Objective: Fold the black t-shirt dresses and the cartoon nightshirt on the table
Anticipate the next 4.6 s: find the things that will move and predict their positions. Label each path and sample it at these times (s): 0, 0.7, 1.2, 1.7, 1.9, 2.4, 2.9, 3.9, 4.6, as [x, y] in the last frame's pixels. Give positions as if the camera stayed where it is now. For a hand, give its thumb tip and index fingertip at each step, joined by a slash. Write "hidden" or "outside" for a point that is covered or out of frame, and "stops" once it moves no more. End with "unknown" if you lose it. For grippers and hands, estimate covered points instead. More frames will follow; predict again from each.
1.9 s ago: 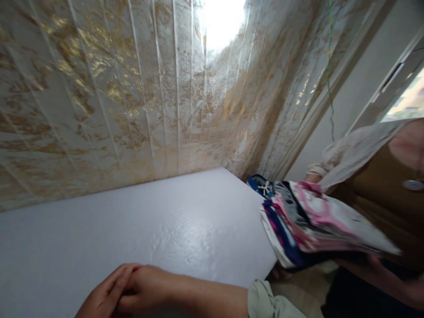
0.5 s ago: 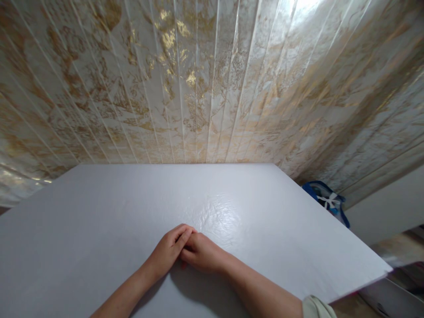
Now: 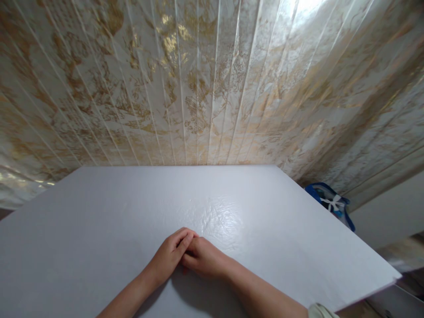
black t-shirt dress: hidden hidden hidden [96, 178] [96, 178] [96, 178] [102, 175] [147, 232] [219, 198]
white and pink cartoon nightshirt: [0, 256] [0, 256] [0, 256] [0, 256] [0, 256] [0, 256] [0, 256] [2, 273] [33, 239]
left hand: [194, 233]/[200, 240] [194, 235]/[200, 242] [193, 235]/[198, 245] [193, 235]/[198, 246] [194, 236]/[198, 246] [140, 241]/[144, 243] [86, 191]/[89, 189] [104, 231]/[111, 229] [82, 231]/[82, 223]
right hand: [184, 258]/[175, 266] [184, 258]/[175, 268] [184, 259]/[175, 270] [183, 259]/[177, 272] [186, 260]/[178, 271] [182, 262]/[172, 269] [182, 260]/[171, 268] [175, 272]/[169, 244] [257, 216]/[253, 212]

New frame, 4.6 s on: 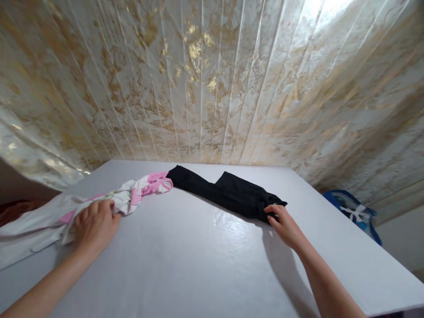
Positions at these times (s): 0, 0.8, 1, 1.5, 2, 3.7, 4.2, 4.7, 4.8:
black t-shirt dress: [232, 194] [249, 213] [238, 230] [215, 240] [210, 224] [217, 235] [243, 150] hidden hidden
white and pink cartoon nightshirt: [83, 212] [98, 219] stops
left hand: [116, 211]/[115, 205] [223, 233]/[223, 231] [223, 226]/[220, 226] [201, 189]/[202, 188] unknown
right hand: [270, 215]/[265, 211] [308, 236]/[298, 231] [286, 222]/[274, 211] [260, 228]/[247, 229] [273, 194]/[263, 186] unknown

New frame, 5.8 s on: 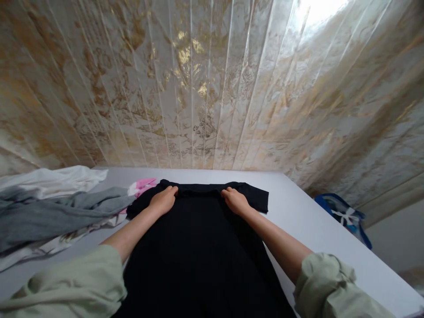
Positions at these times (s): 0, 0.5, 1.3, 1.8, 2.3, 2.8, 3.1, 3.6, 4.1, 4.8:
black t-shirt dress: [200, 247] [200, 231] [198, 238] [199, 236] [200, 234] [202, 230] [202, 230] [201, 235] stops
left hand: [172, 196]/[178, 195] [177, 189]/[178, 183] [152, 193]/[151, 191] [161, 181]/[164, 178] [147, 180]/[151, 179] [188, 196]/[185, 187] [187, 193]/[184, 185] [187, 192]/[184, 184] [188, 189]/[184, 177] [187, 178]/[184, 172]
right hand: [227, 196]/[222, 197] [221, 192]/[223, 184] [230, 192]/[231, 186] [229, 192]/[230, 186] [229, 192]/[230, 186] [225, 188]/[229, 182] [202, 188]/[204, 180] [262, 196]/[261, 189] [227, 185]/[227, 179] [213, 183]/[216, 176]

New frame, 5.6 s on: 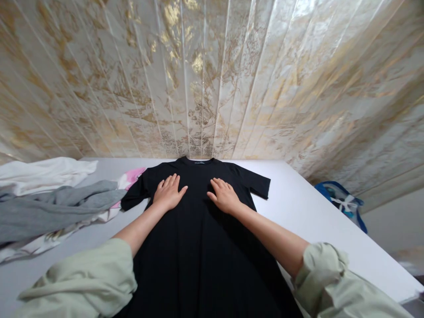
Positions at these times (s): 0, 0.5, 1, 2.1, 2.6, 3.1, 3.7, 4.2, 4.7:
black t-shirt dress: [197, 225] [197, 225] [197, 225] [200, 233] [198, 236] [203, 248] [203, 248] [200, 249] [199, 245]
left hand: [186, 186]/[180, 176] [189, 205]/[179, 190] [153, 252]/[148, 228] outside outside outside outside/[142, 284] outside outside
right hand: [210, 192]/[212, 180] [230, 205]/[232, 191] [249, 239]/[250, 217] outside outside outside [280, 295]/[276, 264] [261, 211]/[261, 211] [243, 188]/[247, 191]

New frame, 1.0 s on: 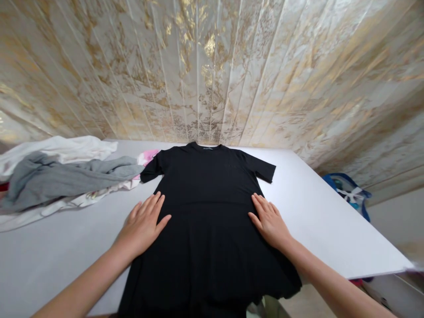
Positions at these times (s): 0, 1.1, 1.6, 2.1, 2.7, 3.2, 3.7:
black t-shirt dress: [207, 208] [205, 208] [204, 209] [209, 216] [209, 214] [206, 216] [205, 215]
left hand: [167, 216]/[163, 198] [132, 293]/[138, 273] [122, 307]/[127, 288] [114, 315]/[121, 303] [163, 264]/[160, 235] [248, 302]/[251, 278] [270, 295]/[267, 285]
right hand: [250, 213]/[251, 195] [297, 290]/[289, 276] [300, 302]/[297, 299] [311, 303]/outside [273, 256]/[272, 234] [262, 192]/[262, 192] [247, 172]/[250, 174]

